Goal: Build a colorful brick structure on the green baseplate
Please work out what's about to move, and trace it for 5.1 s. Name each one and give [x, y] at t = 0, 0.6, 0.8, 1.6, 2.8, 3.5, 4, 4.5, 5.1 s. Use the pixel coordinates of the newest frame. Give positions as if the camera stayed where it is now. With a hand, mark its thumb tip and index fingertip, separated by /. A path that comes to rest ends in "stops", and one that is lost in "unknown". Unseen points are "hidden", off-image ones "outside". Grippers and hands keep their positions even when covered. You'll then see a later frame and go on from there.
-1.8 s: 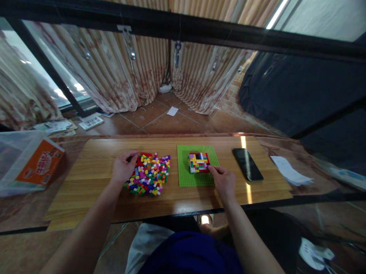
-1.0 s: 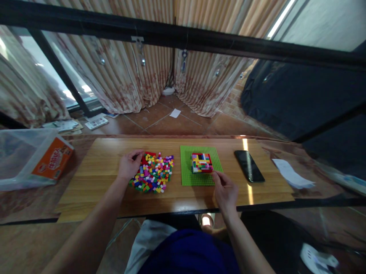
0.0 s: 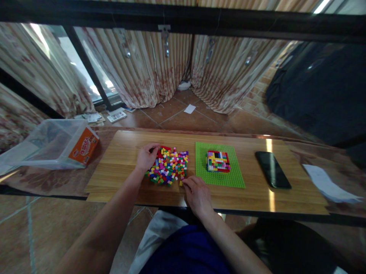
small yellow brick: [181, 183] [181, 184] [184, 183] [193, 179] [203, 182] [197, 188] [198, 187] [198, 187] [196, 185]
left hand: [158, 148]/[160, 146] [158, 148]/[161, 146] [158, 148]/[161, 146] [154, 146]/[156, 144] [200, 184]/[201, 182] [195, 188]/[197, 187] [195, 188]/[198, 187] [196, 188]/[198, 187] [194, 186]/[195, 183]
right hand: [185, 184]/[181, 183] [183, 186]/[180, 183] [185, 187]/[181, 186] [197, 180]/[193, 177] [205, 183]/[202, 185] [230, 168]/[226, 167] [227, 164]/[226, 165] [226, 164]/[228, 164] [223, 179]/[220, 175]

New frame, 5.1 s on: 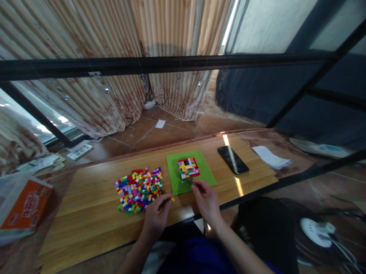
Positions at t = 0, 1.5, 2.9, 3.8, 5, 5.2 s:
small yellow brick: [173, 199] [194, 169] [194, 168] hidden hidden hidden
small orange-yellow brick: hidden hidden hidden [162, 187] [193, 176] [191, 172]
left hand: [171, 201]/[173, 197] [172, 202]/[175, 199] [173, 202]/[175, 199] [173, 210]/[178, 211] [174, 207]/[179, 209] [174, 207]/[178, 209]
right hand: [194, 184]/[193, 181] [196, 171]/[193, 171] [196, 167]/[197, 166] [165, 186]/[160, 188] [196, 177]/[192, 176] [193, 173]/[191, 173]

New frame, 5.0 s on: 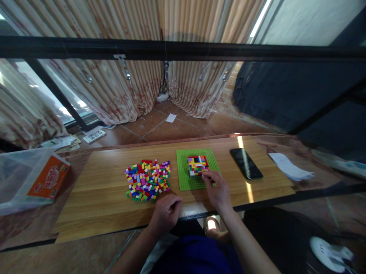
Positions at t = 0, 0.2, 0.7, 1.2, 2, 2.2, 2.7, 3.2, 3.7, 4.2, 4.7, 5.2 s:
small green brick: hidden hidden hidden hidden hidden hidden hidden [169, 179] [180, 181] [190, 182] [201, 171] [198, 170]
right hand: [205, 176]/[201, 175] [203, 172]/[200, 171] [202, 170]/[202, 169] [201, 171]/[202, 168] [186, 176]/[182, 176] [172, 179]/[168, 180] [171, 176]/[169, 181] [171, 180]/[170, 183] [182, 182]/[182, 177] [193, 182]/[191, 178] [202, 172]/[200, 170] [200, 170]/[197, 171]

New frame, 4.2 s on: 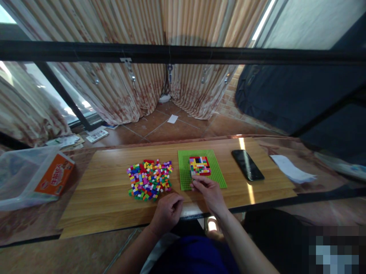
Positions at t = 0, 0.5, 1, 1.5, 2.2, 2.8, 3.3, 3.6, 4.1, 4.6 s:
small green brick: [192, 182] [202, 172] [199, 170] [200, 171] hidden hidden hidden hidden hidden hidden
left hand: [182, 202]/[185, 204] [182, 201]/[185, 204] [182, 201]/[185, 204] [182, 201]/[185, 204] [182, 202]/[185, 203] [168, 176]/[169, 176] [169, 174]/[172, 176] [191, 173]/[196, 173] [202, 172]/[204, 172] [199, 171]/[201, 172]
right hand: [194, 182]/[193, 178] [204, 172]/[202, 171] [201, 171]/[199, 171] [202, 170]/[206, 168] [220, 174]/[220, 174] [220, 177]/[217, 176] stops

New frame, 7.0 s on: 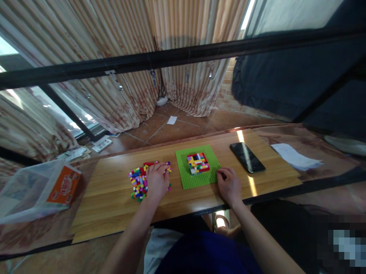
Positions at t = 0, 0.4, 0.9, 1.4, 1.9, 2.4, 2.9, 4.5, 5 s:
small lilac brick: hidden hidden hidden [189, 169] [191, 159] hidden hidden hidden hidden
left hand: [167, 171]/[170, 169] [168, 173]/[171, 172] [171, 173]/[172, 174] [188, 170]/[190, 170] [196, 168]/[200, 169] [195, 167]/[199, 162] [195, 167]/[198, 160] [195, 202]/[199, 185] unknown

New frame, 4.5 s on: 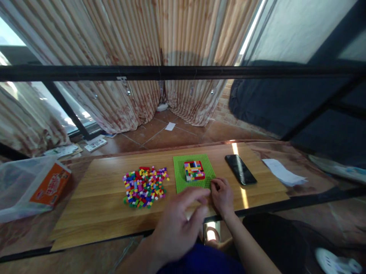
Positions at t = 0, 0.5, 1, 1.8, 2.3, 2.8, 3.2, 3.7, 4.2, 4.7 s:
long red brick: hidden hidden hidden hidden [146, 168] [147, 169] [170, 174] [191, 180] stops

